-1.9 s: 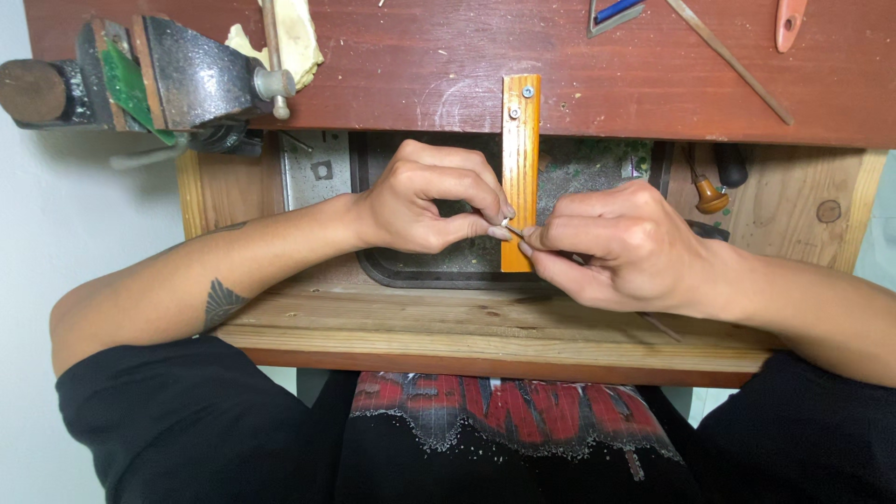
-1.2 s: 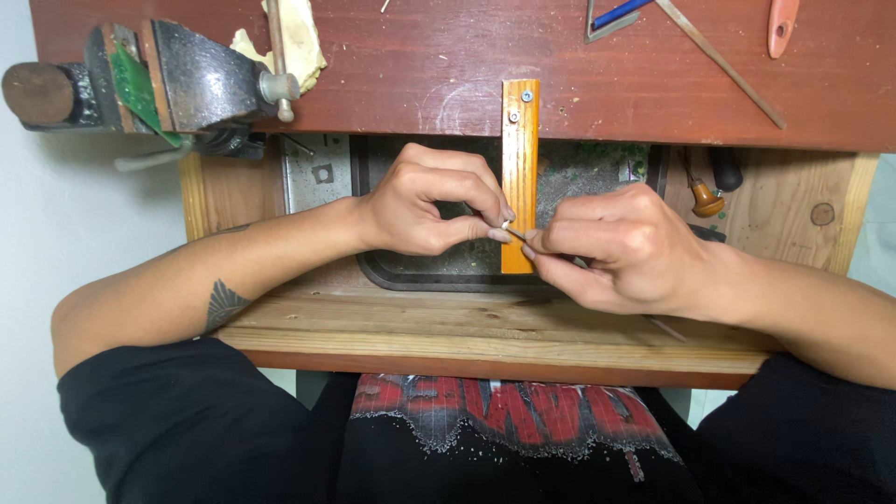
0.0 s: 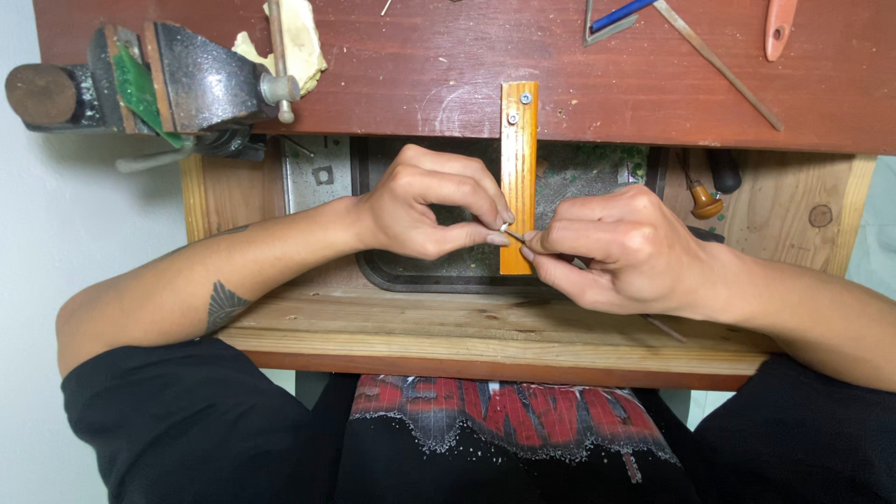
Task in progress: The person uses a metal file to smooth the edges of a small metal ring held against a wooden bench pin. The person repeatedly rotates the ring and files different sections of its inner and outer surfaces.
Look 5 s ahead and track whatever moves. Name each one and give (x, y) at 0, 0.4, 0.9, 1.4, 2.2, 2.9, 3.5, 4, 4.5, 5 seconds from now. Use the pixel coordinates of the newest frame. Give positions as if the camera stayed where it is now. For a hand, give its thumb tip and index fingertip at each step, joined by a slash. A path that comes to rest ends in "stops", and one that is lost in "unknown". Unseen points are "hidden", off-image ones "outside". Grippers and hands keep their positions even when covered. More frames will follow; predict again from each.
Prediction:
left hand: (508, 236)/(498, 228) (508, 235)/(489, 228) (509, 234)/(493, 227) (508, 231)/(484, 228) stops

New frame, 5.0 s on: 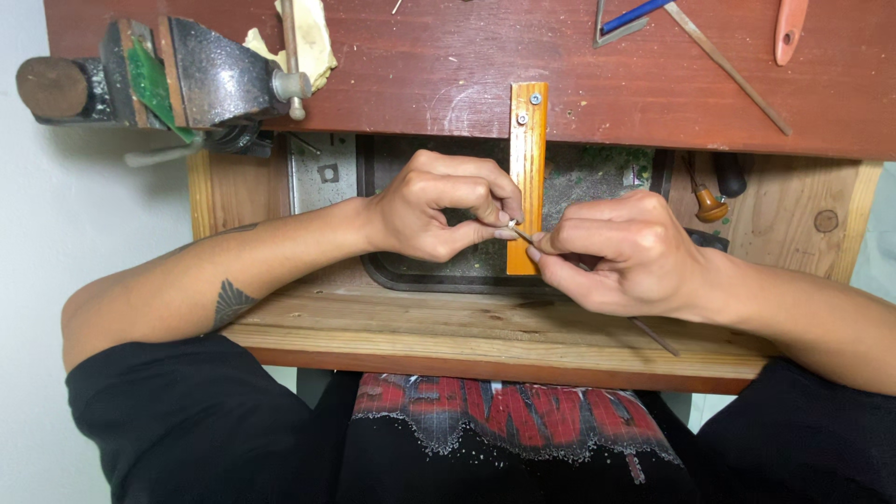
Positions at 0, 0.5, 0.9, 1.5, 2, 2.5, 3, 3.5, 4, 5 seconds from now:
small silver ring: (512, 223) (512, 224) (512, 224) (511, 224) (513, 224) (513, 225) (510, 223) (510, 223) (512, 223) (535, 269)
thin metal needle file: (525, 238) (523, 237) (525, 239) (523, 238) (524, 239) (524, 240) (522, 237) (523, 238) (554, 250) (549, 263)
left hand: (516, 231)/(489, 228) (518, 229)/(488, 227) (516, 231)/(486, 229) (516, 229)/(489, 227) (516, 231)/(489, 228) (516, 231)/(486, 229) (516, 231)/(486, 229) (515, 230)/(488, 227) (518, 234)/(496, 228) (535, 291)/(531, 264)
right hand: (531, 250)/(552, 258) (528, 248)/(558, 260) (533, 253)/(559, 262) (530, 251)/(551, 261) (531, 251)/(565, 267) (531, 251)/(562, 267) (528, 245)/(559, 261) (527, 249)/(561, 265) (559, 241)/(580, 245) (542, 282)/(555, 255)

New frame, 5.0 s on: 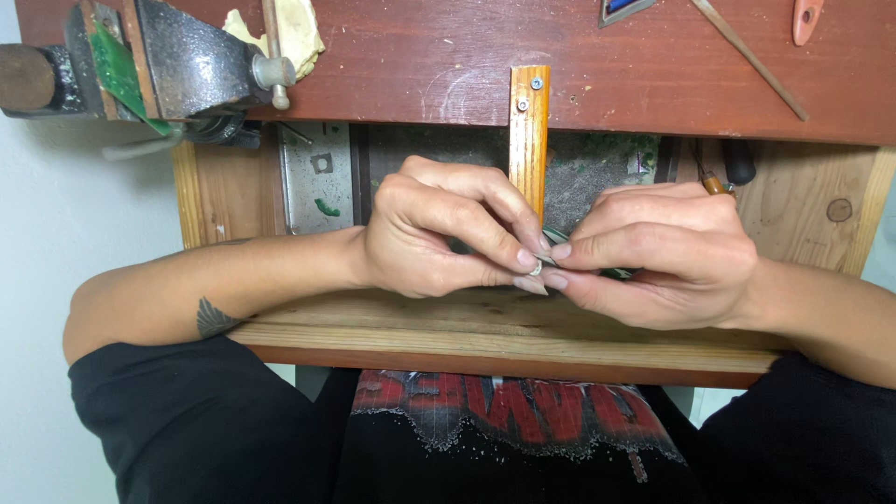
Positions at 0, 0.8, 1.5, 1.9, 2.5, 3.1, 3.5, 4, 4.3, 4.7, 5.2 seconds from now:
small silver ring: (536, 267) (546, 265) (546, 270) (545, 279) (543, 285) (543, 285) (543, 288) (539, 281) stops
thin metal needle file: (550, 260) (562, 247) (563, 260) (564, 269) (564, 277) (563, 277) (561, 280) (561, 265) stops
left hand: (536, 290)/(532, 263) (540, 281)/(543, 257) (530, 287)/(534, 264) (532, 290)/(535, 267) (530, 300)/(534, 274) (523, 290)/(529, 281) (527, 300)/(532, 278) (529, 301)/(527, 276) (526, 295)/(527, 277) (528, 297)/(523, 272) (533, 305)/(532, 274)
right hand: (544, 280)/(557, 253) (549, 266)/(575, 240) (544, 279)/(569, 248) (541, 282)/(571, 258) (545, 290)/(575, 262) (546, 290)/(576, 265) (548, 294)/(573, 268) (540, 283)/(569, 252) (541, 286)/(569, 255) (543, 287)/(572, 256) (547, 286)/(578, 256)

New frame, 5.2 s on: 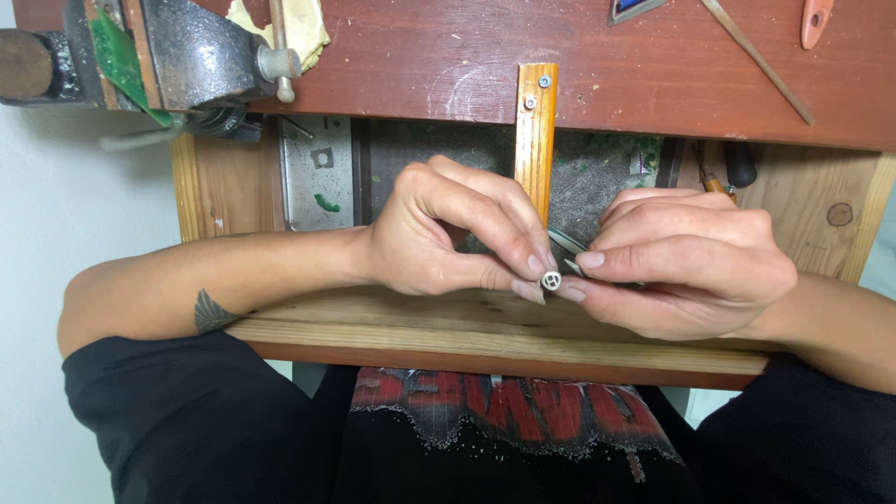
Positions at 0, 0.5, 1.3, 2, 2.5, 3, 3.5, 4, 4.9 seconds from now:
small silver ring: (550, 280) (552, 282) (547, 280) (548, 274) (543, 273) (542, 273) (540, 272) (539, 268) (509, 224)
thin metal needle file: (574, 266) (577, 268) (571, 260) (568, 252) (567, 251) (566, 248) (564, 244) (560, 240) (528, 234)
left hand: (539, 305)/(540, 274) (541, 302)/(539, 279) (542, 304)/(539, 269) (545, 300)/(542, 267) (540, 307)/(536, 272) (541, 306)/(533, 273) (537, 300)/(533, 275) (542, 312)/(532, 279) (508, 245)/(497, 224)
right hand: (553, 286)/(585, 257) (555, 291)/(589, 260) (553, 281)/(588, 254) (554, 274)/(586, 244) (554, 273)/(581, 242) (550, 271)/(583, 242) (549, 268)/(580, 238) (545, 261)/(578, 231) (532, 243)/(544, 242)

